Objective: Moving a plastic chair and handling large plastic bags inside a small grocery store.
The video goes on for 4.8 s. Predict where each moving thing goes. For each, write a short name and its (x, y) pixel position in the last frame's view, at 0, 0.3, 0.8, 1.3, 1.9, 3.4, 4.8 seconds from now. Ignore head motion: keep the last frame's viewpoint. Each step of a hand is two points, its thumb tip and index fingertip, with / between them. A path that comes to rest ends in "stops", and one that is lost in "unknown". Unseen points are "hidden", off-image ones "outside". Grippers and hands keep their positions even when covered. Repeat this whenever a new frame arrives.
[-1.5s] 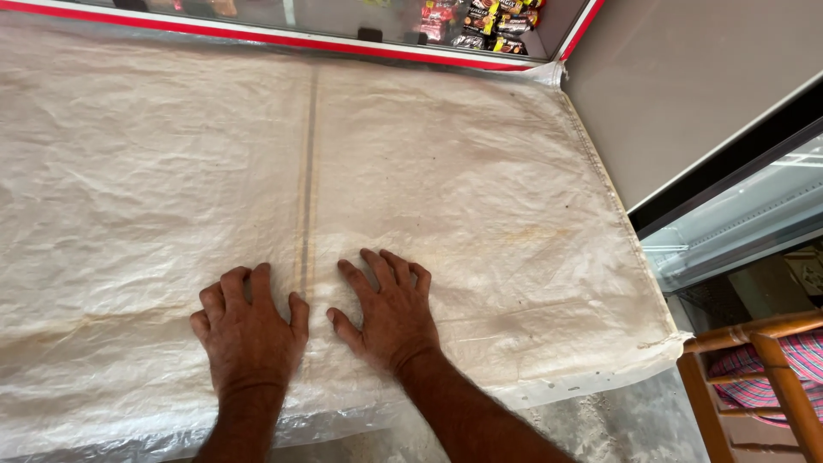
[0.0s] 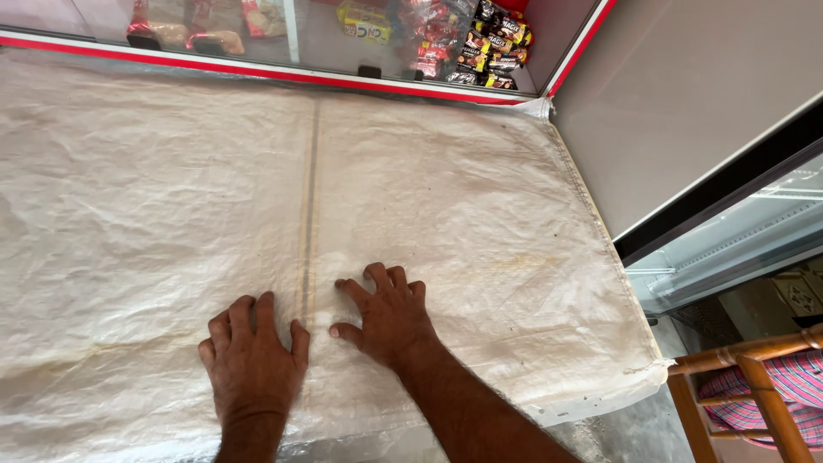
large white woven plastic sack: (309, 251) (309, 251) (309, 251) (309, 251) (309, 251) (245, 252) (196, 268)
left hand: (297, 326)/(263, 299) (299, 324)/(264, 296) (307, 338)/(268, 302) (413, 333)/(392, 285) (535, 334)/(521, 291) (481, 333)/(506, 307) (67, 289)/(67, 298)
right hand: (330, 336)/(342, 285) (338, 345)/(346, 288) (424, 369)/(428, 323) (528, 356)/(531, 327) (615, 362)/(608, 335) (525, 206)/(544, 227) (37, 247)/(38, 205)

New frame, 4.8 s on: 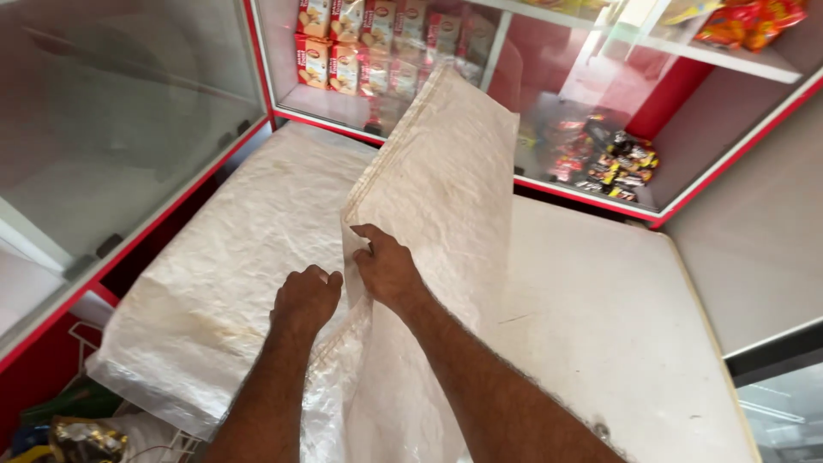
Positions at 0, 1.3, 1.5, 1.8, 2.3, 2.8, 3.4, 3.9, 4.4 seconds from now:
large white woven plastic sack: (354, 283) (328, 284) (328, 283) (334, 285) (344, 275) (336, 282) (340, 284) (338, 278) (393, 248)
left hand: (339, 276)/(326, 281) (240, 288)/(196, 278) (238, 293)/(193, 282) (221, 314)/(192, 298) (285, 300)/(282, 304) (224, 287)/(177, 284) (229, 296)/(184, 295) (242, 293)/(225, 299) (316, 201)/(333, 211)
right hand: (357, 251)/(355, 228) (265, 249)/(254, 241) (262, 249)/(256, 241) (259, 253)/(257, 246) (277, 265)/(284, 263) (286, 262)/(309, 245) (314, 247)/(323, 243) (307, 259)/(311, 260) (339, 188)/(355, 213)

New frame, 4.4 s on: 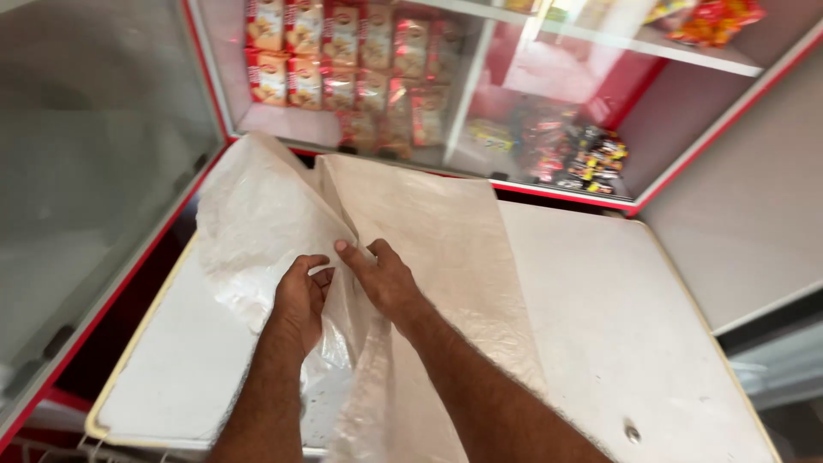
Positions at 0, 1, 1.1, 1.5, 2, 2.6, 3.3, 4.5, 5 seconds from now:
large white woven plastic sack: (379, 270) outside outside outside hidden hidden hidden hidden hidden
left hand: (316, 254)/(333, 260) outside outside outside unknown
right hand: (347, 242)/(363, 261) outside outside outside unknown

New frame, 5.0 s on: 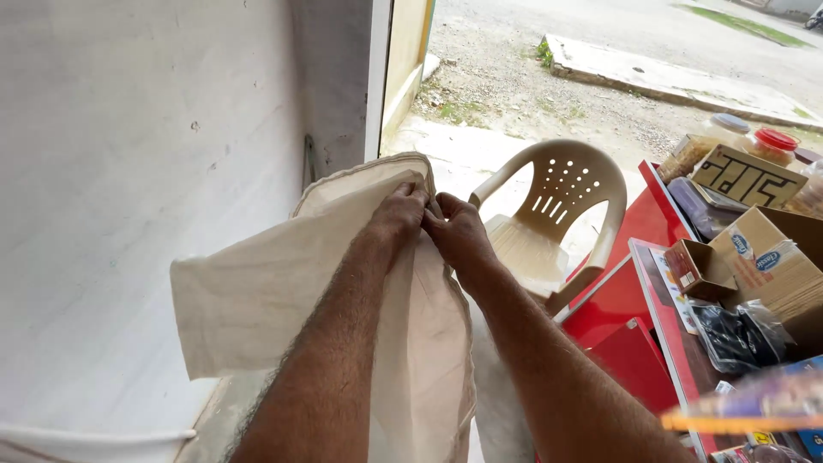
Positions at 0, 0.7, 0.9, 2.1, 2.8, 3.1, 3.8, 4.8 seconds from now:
large white woven plastic sack: (386, 289) (425, 161) (432, 138) (466, 63) (475, 37) outside (485, 66) (486, 39)
left hand: (416, 181)/(411, 181) (448, 97)/(446, 99) (459, 75)/(454, 77) (493, 28)/(491, 20) (479, 10)/(482, 10) outside (477, 32)/(476, 35) outside
right hand: (418, 203)/(414, 207) (447, 101)/(442, 105) (459, 80)/(451, 86) (500, 19)/(500, 20) (486, 20)/(494, 14) outside (508, 35)/(510, 36) outside

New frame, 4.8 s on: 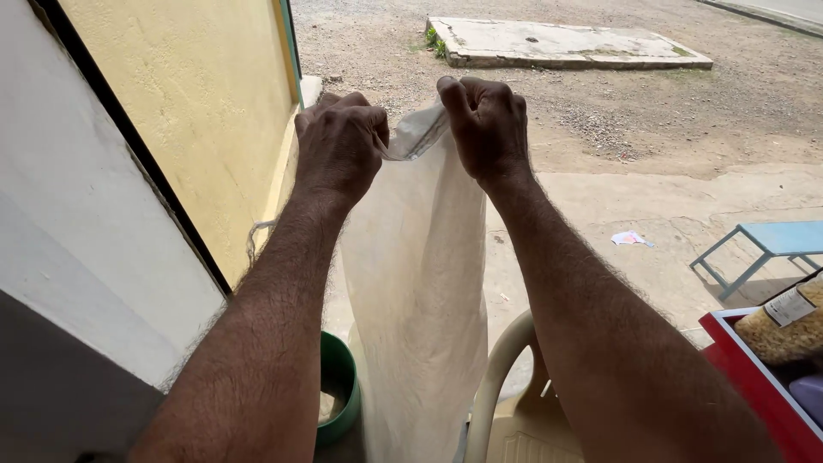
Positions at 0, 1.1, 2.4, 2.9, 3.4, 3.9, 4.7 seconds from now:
large white woven plastic sack: (411, 289) outside hidden hidden hidden hidden hidden
left hand: (370, 123)/(376, 143) outside unknown
right hand: (447, 81)/(462, 123) outside unknown

